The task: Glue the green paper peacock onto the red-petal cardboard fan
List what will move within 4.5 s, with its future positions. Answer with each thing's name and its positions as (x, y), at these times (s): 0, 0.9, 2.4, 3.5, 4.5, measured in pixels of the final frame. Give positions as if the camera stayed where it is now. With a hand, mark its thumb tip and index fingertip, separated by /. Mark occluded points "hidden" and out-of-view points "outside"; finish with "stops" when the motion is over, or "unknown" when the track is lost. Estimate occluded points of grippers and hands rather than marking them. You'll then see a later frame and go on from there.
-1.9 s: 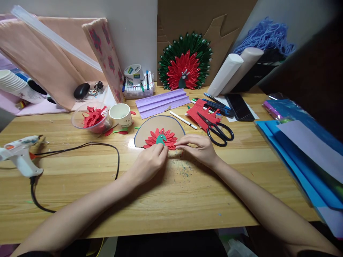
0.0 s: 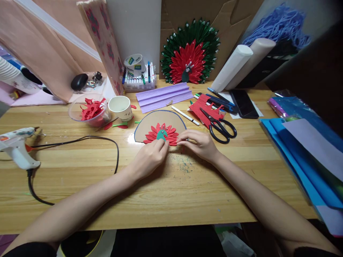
red paper petal: (173, 143) (173, 143) (174, 143) (173, 120) (189, 130)
left hand: (165, 149)/(167, 145) (165, 148)/(167, 143) (169, 150)/(170, 150) (141, 126)/(140, 122) (138, 130)/(140, 124)
right hand: (180, 142)/(177, 144) (178, 142)/(177, 142) (178, 142)/(178, 141) (175, 117)/(177, 117) (193, 127)/(190, 127)

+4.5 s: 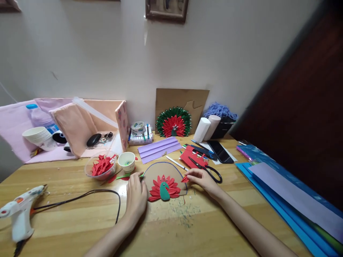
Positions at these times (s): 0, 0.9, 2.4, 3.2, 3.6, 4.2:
red paper petal: (185, 180) (186, 193) (184, 193) stops
left hand: (143, 181)/(144, 175) (147, 182)/(150, 176) (181, 190)/(179, 190) stops
right hand: (187, 177)/(185, 176) (189, 191)/(188, 191) (188, 192)/(187, 191) (186, 192)/(186, 192) stops

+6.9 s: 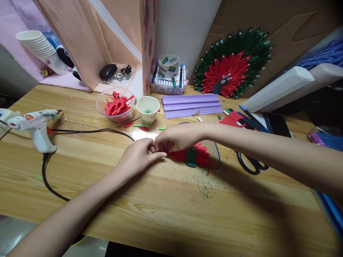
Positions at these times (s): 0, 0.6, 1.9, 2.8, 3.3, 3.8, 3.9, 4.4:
red paper petal: hidden (170, 152) (167, 154) (170, 157) (174, 153) (171, 154) (171, 154) (168, 143)
left hand: (167, 155)/(156, 153) (171, 151)/(166, 151) (170, 151)/(162, 149) (170, 153)/(167, 150) (174, 151)/(173, 147) (172, 152)/(170, 149) (172, 152)/(170, 151) (166, 144)/(165, 140)
right hand: (170, 150)/(160, 154) (222, 164)/(216, 162) (224, 163)/(216, 163) (220, 165)/(214, 163) (222, 165)/(216, 163) stops

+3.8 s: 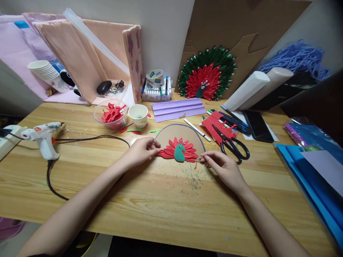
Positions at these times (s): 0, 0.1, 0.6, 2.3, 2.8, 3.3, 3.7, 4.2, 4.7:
red paper petal: (161, 152) (161, 152) (156, 142) (171, 171) (172, 173) (170, 164) (168, 157) stops
left hand: (161, 150)/(160, 148) (161, 150)/(161, 150) (154, 142)/(154, 139) (157, 175)/(165, 174) (156, 171)/(164, 170) (170, 164)/(168, 160) (165, 157)/(162, 154) (166, 157)/(165, 154) (165, 160)/(168, 156)
right hand: (205, 157)/(201, 157) (204, 157)/(201, 157) (205, 157)/(201, 154) (188, 182)/(179, 184) (191, 179)/(185, 187) (185, 180)/(172, 181) (173, 162)/(171, 154) (175, 158)/(171, 158) (175, 157)/(171, 157)

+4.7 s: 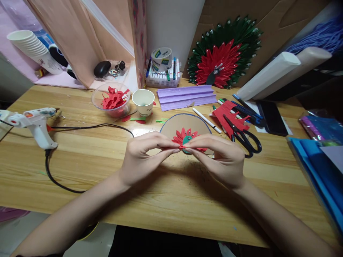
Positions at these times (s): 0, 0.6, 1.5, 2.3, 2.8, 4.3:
red paper petal: (182, 147) (179, 142) (177, 140) (179, 145) stops
left hand: (178, 152)/(183, 148) (172, 147)/(175, 144) (173, 142)/(167, 137) (177, 149)/(179, 145) (176, 143)/(176, 145) (176, 147)/(178, 143)
right hand: (189, 150)/(185, 149) (190, 146)/(187, 145) (187, 143)/(186, 143) (182, 146)/(181, 146) (181, 150)/(182, 141) (187, 145)/(184, 145)

